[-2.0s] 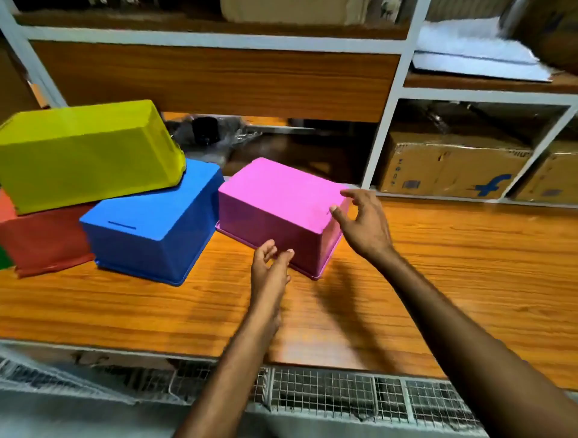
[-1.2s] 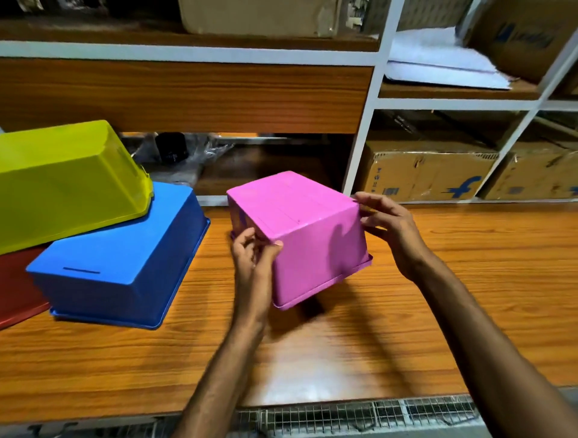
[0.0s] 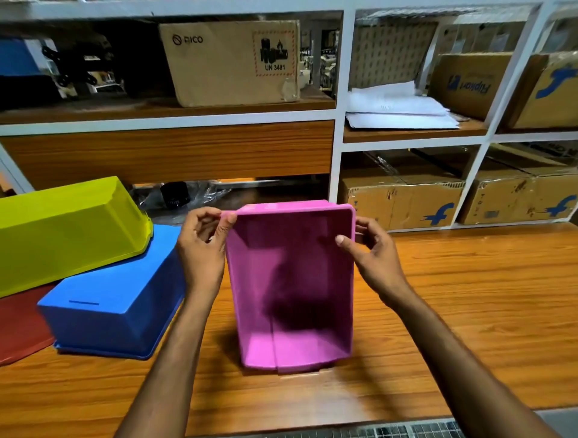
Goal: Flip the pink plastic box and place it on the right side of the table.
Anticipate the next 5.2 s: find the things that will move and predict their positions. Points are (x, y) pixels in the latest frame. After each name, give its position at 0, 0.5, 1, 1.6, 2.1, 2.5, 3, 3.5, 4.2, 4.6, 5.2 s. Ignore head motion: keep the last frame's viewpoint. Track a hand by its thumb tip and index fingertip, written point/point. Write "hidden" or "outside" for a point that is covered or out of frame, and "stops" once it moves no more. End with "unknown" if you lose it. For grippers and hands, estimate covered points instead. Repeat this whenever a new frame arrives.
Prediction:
pink plastic box: (291, 284) (287, 285) (327, 298) (413, 351) outside outside outside outside outside outside outside
left hand: (233, 216)/(222, 212) (234, 294)/(233, 288) (264, 288)/(267, 283) (363, 335)/(343, 283) (505, 403)/(468, 345) outside outside outside outside outside outside
right hand: (336, 242)/(344, 222) (341, 286)/(344, 259) (379, 297)/(375, 241) (492, 361)/(478, 313) outside outside outside outside outside outside outside

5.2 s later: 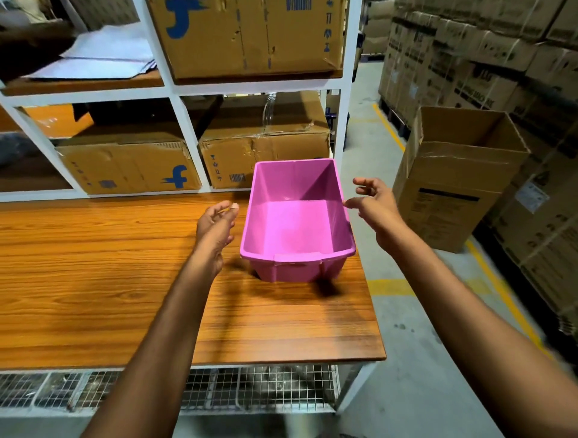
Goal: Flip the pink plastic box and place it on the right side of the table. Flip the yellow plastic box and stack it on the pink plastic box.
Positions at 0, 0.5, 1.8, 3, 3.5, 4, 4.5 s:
left hand: (239, 205)/(232, 202) (174, 330)/(151, 303) outside outside outside outside outside
right hand: (345, 204)/(353, 183) (255, 300)/(252, 273) outside outside outside outside outside

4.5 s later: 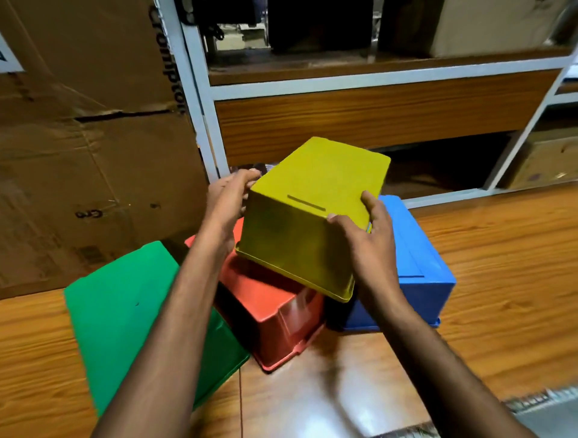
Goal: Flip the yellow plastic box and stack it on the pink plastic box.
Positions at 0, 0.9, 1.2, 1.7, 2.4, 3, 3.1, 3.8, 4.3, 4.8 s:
yellow plastic box: (312, 215) (352, 197) (365, 153) (362, 130) (410, 209) (449, 196) (459, 199) outside outside outside
left hand: (261, 178)/(266, 181) (310, 180)/(306, 173) (329, 158)/(312, 134) (320, 120)/(297, 110) (376, 184)/(360, 135) (438, 173)/(440, 124) (452, 173)/(448, 125) outside outside outside
right hand: (335, 216)/(368, 191) (441, 248)/(449, 190) (484, 231)/(482, 144) (486, 184)/(511, 122) (567, 138)/(569, 107) outside outside outside outside outside

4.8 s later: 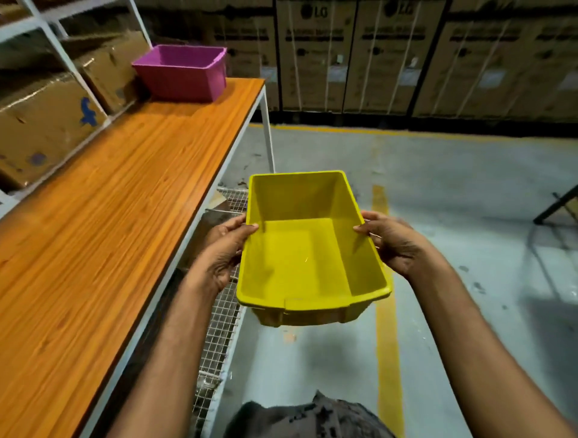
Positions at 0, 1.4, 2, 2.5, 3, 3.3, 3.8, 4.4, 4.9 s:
yellow plastic box: (307, 248) (323, 56) (302, 47) (308, 48) (303, 30) outside outside outside (198, 3)
left hand: (257, 227)/(260, 215) (303, 57)/(289, 48) (289, 37)/(288, 21) (298, 30)/(301, 21) (285, 25)/(278, 17) (273, 18)/(263, 8) outside outside outside
right hand: (354, 230)/(351, 213) (348, 50)/(344, 31) (326, 38)/(324, 22) (309, 31)/(301, 27) (304, 20)/(299, 12) outside outside outside outside

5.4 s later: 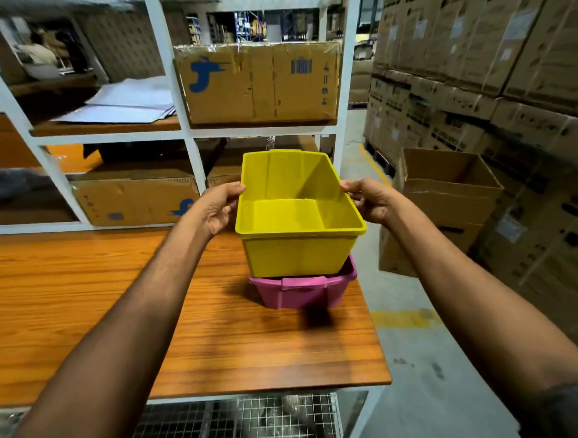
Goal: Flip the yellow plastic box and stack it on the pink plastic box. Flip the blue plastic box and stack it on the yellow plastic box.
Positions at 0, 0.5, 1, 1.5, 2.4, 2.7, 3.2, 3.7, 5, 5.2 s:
yellow plastic box: (296, 214) (298, 220) (298, 232) (296, 231) (291, 229) (303, 213) stops
left hand: (245, 191)/(250, 188) (249, 203)/(254, 198) (253, 227)/(255, 220) (252, 228)/(253, 221) (249, 226)/(247, 220) (236, 212)/(226, 200) (81, 412)/(63, 362) outside outside outside
right hand: (343, 188)/(337, 186) (344, 200)/(338, 198) (340, 219)/(333, 214) (340, 221)/(336, 218) (334, 219)/(332, 212) (314, 208)/(317, 191) (117, 393)/(118, 344) outside outside outside

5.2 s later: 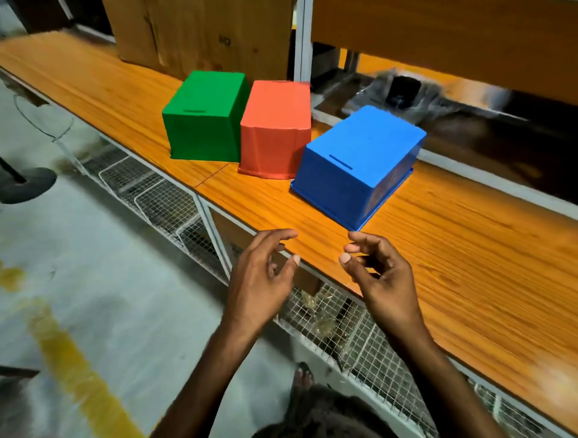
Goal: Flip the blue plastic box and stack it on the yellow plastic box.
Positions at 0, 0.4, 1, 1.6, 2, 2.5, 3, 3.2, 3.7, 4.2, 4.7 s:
blue plastic box: (359, 165) (359, 165) (366, 169) (389, 132) (397, 145) (391, 152) (399, 189) (397, 201) (417, 223) (433, 288) outside
left hand: (296, 252)/(296, 226) (300, 176)/(298, 160) (311, 158)/(313, 144) (333, 57)/(335, 44) (336, 114)/(342, 98) (343, 115)/(354, 98) (359, 135)/(369, 137) (368, 132)/(374, 136) (382, 152)/(393, 140) (397, 205)/(424, 181) (485, 397)/(528, 403)
right hand: (345, 252)/(351, 234) (365, 180)/(372, 174) (353, 185)/(378, 172) (421, 101)/(441, 76) (400, 151)/(433, 129) (393, 143)/(439, 87) (440, 143)/(460, 132) (453, 172)/(471, 156) (478, 225)/(498, 201) (478, 336)/(531, 314) outside

